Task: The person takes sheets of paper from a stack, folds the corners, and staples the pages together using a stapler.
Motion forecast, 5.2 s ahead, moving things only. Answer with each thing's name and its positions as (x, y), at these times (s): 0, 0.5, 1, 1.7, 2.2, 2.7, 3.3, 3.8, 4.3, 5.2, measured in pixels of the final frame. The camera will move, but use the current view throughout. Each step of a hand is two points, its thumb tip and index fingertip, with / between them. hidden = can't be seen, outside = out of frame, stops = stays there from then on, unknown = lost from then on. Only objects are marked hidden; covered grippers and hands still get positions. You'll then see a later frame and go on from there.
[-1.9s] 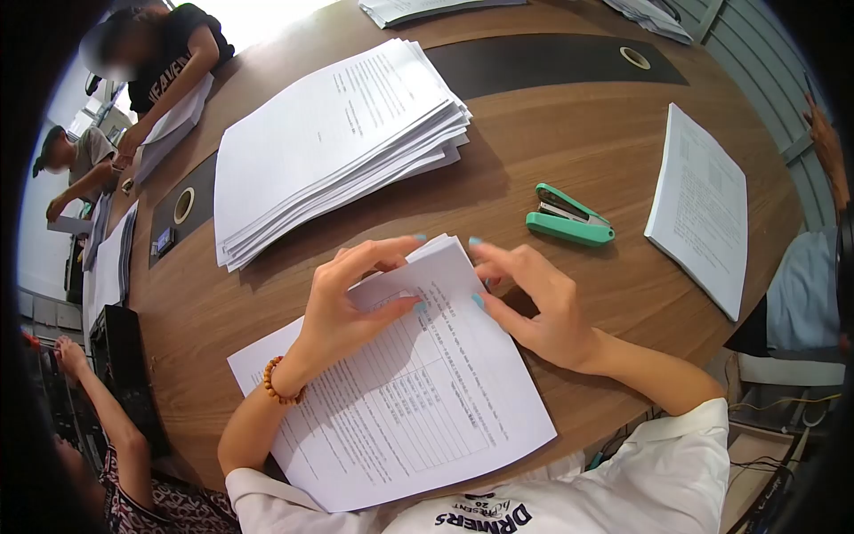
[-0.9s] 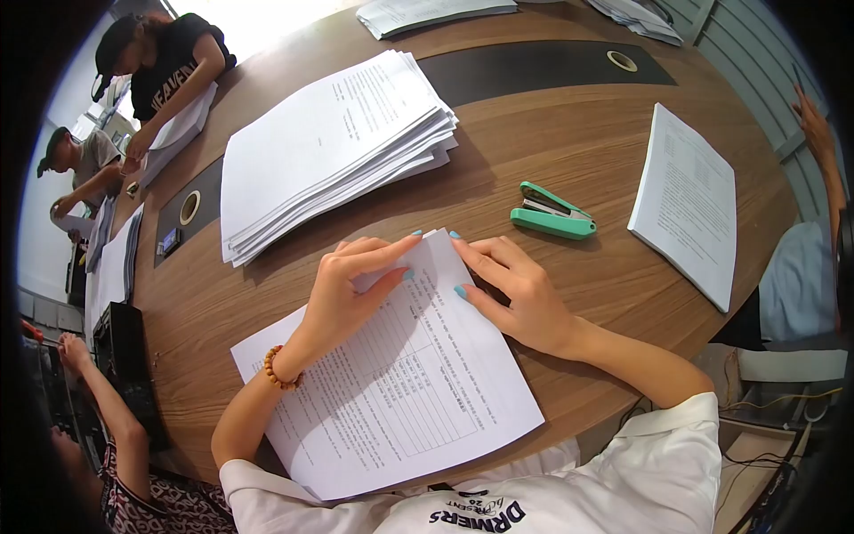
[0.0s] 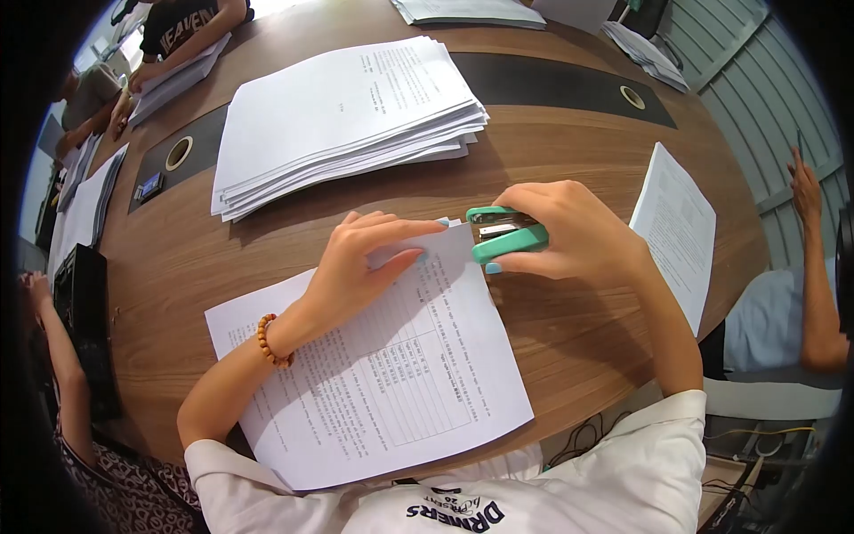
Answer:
green stapler: (510, 234) (493, 235) (488, 233) (585, 186) (585, 190) (580, 191) (543, 210) stops
set of printed sheets: (379, 360) (376, 361) (376, 363) (359, 338) (186, 33) (347, 104) stops
left hand: (416, 258)/(441, 230) (417, 260)/(441, 231) (416, 259)/(441, 232) (272, 323)/(287, 294) (212, 8)/outside (321, 130)/(344, 110) (350, 145)/(364, 106) (415, 269)/(423, 225) (418, 272)/(430, 228) (401, 274)/(404, 265)
right hand: (503, 266)/(502, 220) (478, 263)/(499, 235) (472, 254)/(506, 236) (600, 165)/(559, 174) (598, 167)/(558, 177) (586, 169)/(557, 179) (526, 218)/(546, 176) (469, 289)/(477, 230) (465, 296)/(460, 243) (467, 297)/(458, 238)

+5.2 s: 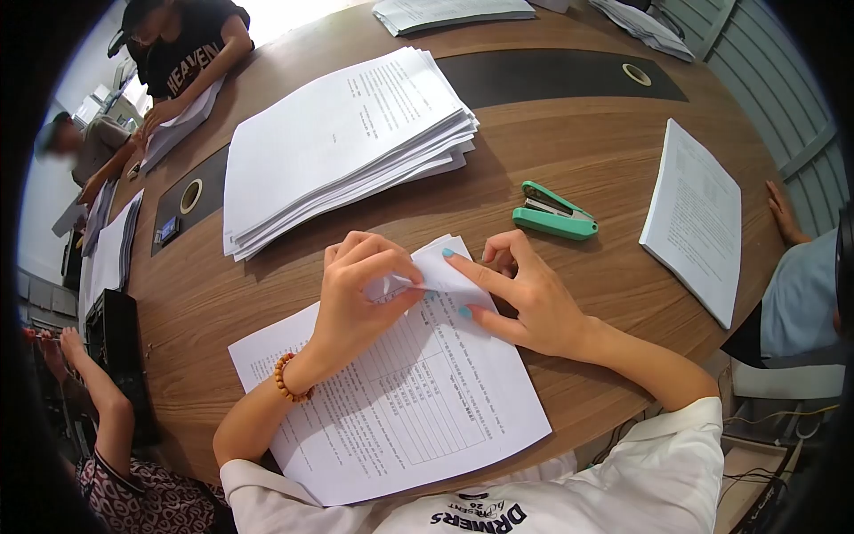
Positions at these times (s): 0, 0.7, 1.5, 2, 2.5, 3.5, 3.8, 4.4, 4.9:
green stapler: (555, 215) (555, 215) (555, 215) (555, 215) (555, 215) (555, 215) (555, 215) (544, 215) (524, 264)
left hand: (407, 298)/(407, 289) (406, 302)/(416, 290) (407, 302)/(417, 290) (418, 301)/(434, 290) (408, 304)/(418, 292) (414, 293)/(435, 239) stops
right hand: (475, 315)/(458, 256) (475, 313)/(459, 253) (476, 311)/(459, 247) (478, 315)/(454, 260) (474, 313)/(461, 254) (474, 312)/(472, 244) (473, 311)/(472, 243) (531, 228)/(540, 184) (513, 269)/(506, 248)

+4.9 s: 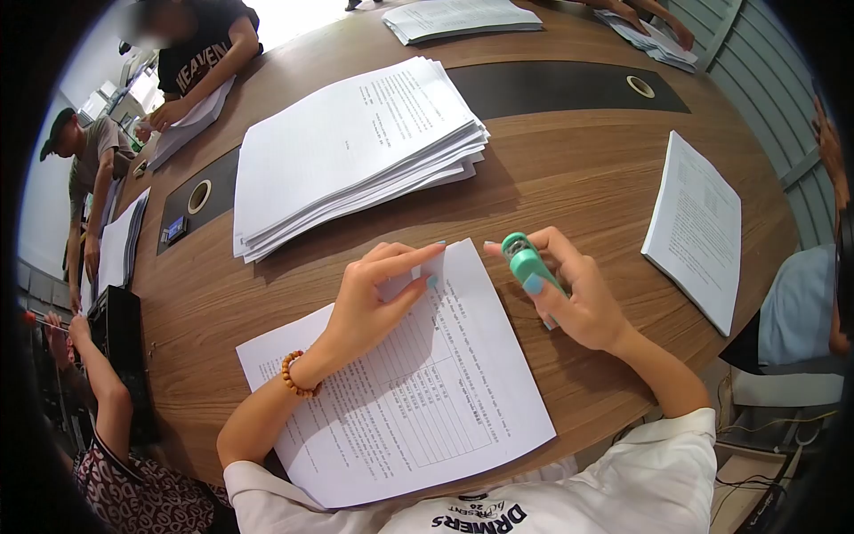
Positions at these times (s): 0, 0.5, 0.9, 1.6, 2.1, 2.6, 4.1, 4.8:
green stapler: (532, 271) (525, 289) (530, 266) (497, 263) (495, 261) (595, 258) (501, 258) (580, 201)
set of printed sheets: (403, 380) (407, 381) (406, 381) (400, 382) (399, 382) (395, 350) (391, 369) (392, 373)
left hand: (417, 290)/(442, 245) (420, 291)/(443, 246) (420, 286)/(442, 246) (425, 285)/(444, 254) (425, 286)/(444, 256) (438, 319)/(437, 312) (418, 286)/(440, 262) (384, 322)/(379, 297)
right hand: (522, 276)/(515, 256) (505, 308)/(505, 272) (508, 288)/(508, 254) (493, 289)/(508, 254) (491, 285)/(505, 257) (580, 301)/(556, 241) (481, 286)/(501, 256) (586, 183)/(548, 198)

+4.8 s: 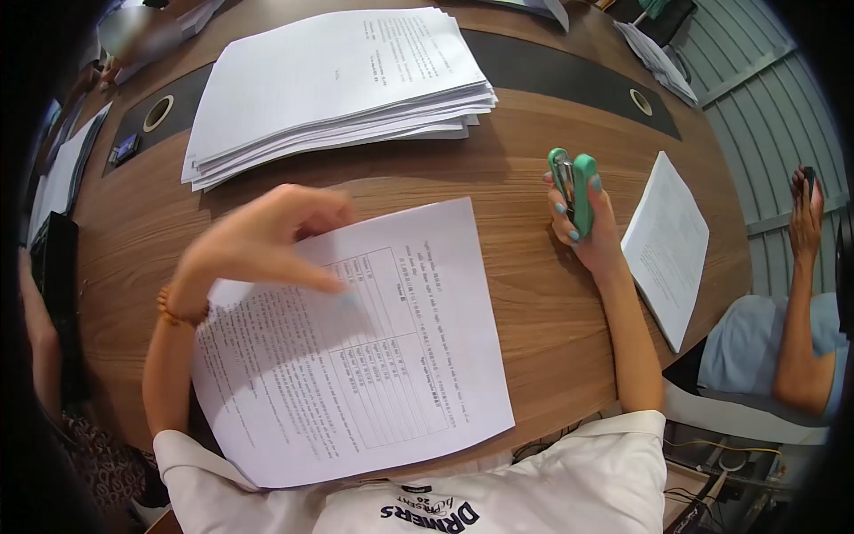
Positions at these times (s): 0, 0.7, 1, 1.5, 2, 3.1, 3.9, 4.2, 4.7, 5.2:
green stapler: (575, 191) (572, 193) (565, 194) (529, 199) (537, 203) stops
set of printed sheets: (354, 344) outside (332, 66) stops
left hand: (347, 281)/(345, 251) (300, 3)/outside (332, 98)/(349, 80) (394, 227)/(399, 189) (397, 256)/(408, 214) (395, 266)/(397, 259) (391, 268)/(405, 261) (392, 266)/(404, 262) (386, 266)/(401, 258) (389, 262)/(406, 251)
right hand: (590, 176)/(541, 179) (591, 174)/(545, 175) (576, 179)/(539, 178) (505, 212)/(532, 172) (447, 290)/(461, 228) (452, 290)/(443, 235) (455, 283)/(451, 222) (457, 282)/(451, 223) (458, 281)/(457, 220) (459, 277)/(460, 215)

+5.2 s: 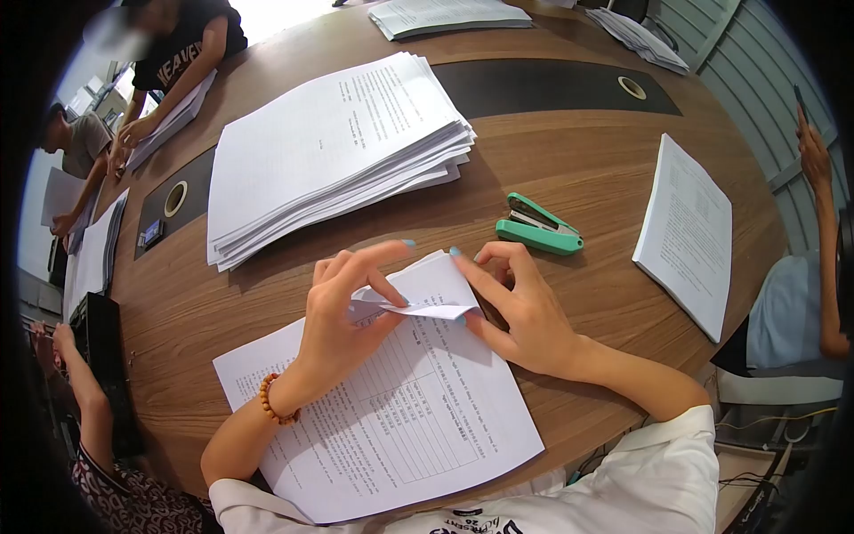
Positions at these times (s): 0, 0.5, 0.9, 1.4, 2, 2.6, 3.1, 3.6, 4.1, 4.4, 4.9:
green stapler: (539, 228) (539, 228) (539, 228) (539, 228) (539, 228) (524, 224) (533, 243) (486, 261) (484, 260) (482, 262) (476, 262)
set of printed sheets: (384, 398) (385, 397) (387, 397) (392, 395) (387, 400) (386, 395) (380, 396) (370, 400) (371, 401) (372, 402) (364, 402)
left hand: (402, 313)/(412, 302) (400, 316)/(411, 304) (400, 315)/(413, 304) (405, 311)/(422, 260) (393, 295)/(418, 256) (400, 338)/(398, 345) (395, 327)/(420, 257) (397, 327)/(424, 264) (399, 326)/(429, 269) (407, 325)/(425, 274) (450, 303)/(443, 264)
right hand: (470, 317)/(458, 259) (474, 312)/(455, 264) (469, 315)/(450, 268) (475, 307)/(465, 262) (516, 251)/(534, 198) (512, 244)/(526, 207) (519, 263)/(512, 219) (473, 298)/(476, 256) (472, 291)/(486, 261) (473, 294)/(480, 261) (466, 300)/(478, 258)

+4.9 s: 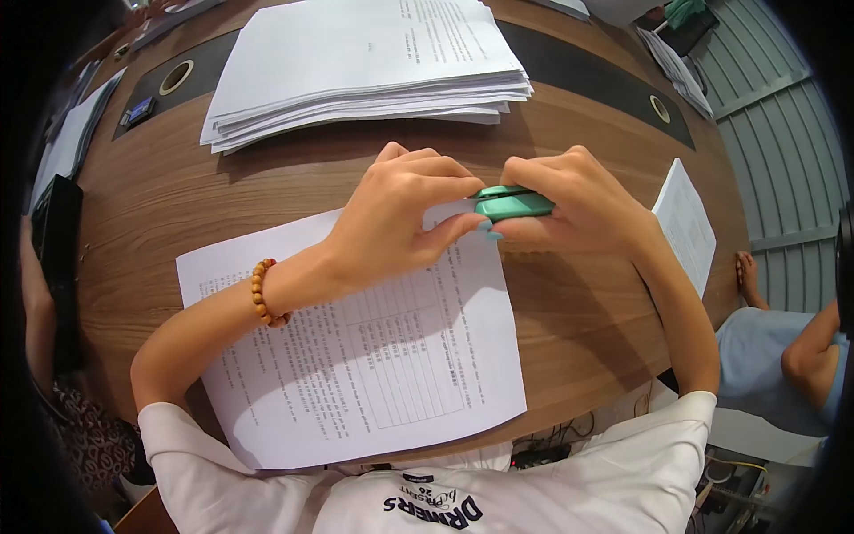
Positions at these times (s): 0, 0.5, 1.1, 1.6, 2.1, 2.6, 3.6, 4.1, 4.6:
green stapler: (514, 203) (531, 202) (615, 202) (638, 267) (612, 231) (627, 197) (562, 198) (576, 205) (576, 205)
set of printed sheets: (364, 327) (366, 332) (387, 322) (387, 316) (391, 313) (269, 68) (378, 34) (387, 43) (387, 43)
left hand: (479, 236)/(481, 196) (427, 216)/(437, 194) (354, 227)/(357, 212) (354, 224)/(358, 208) (355, 218)/(350, 198) (175, 88)/(180, 60) (385, 83)/(402, 56) (415, 232)/(437, 194) (419, 235)/(446, 189)
right hand: (495, 238)/(516, 201) (513, 252)/(516, 187) (655, 168)/(581, 186) (694, 295)/(590, 245) (690, 195)/(562, 209) (673, 169)/(585, 171) (540, 209)/(573, 180) (481, 269)/(497, 208) (480, 271)/(483, 218)

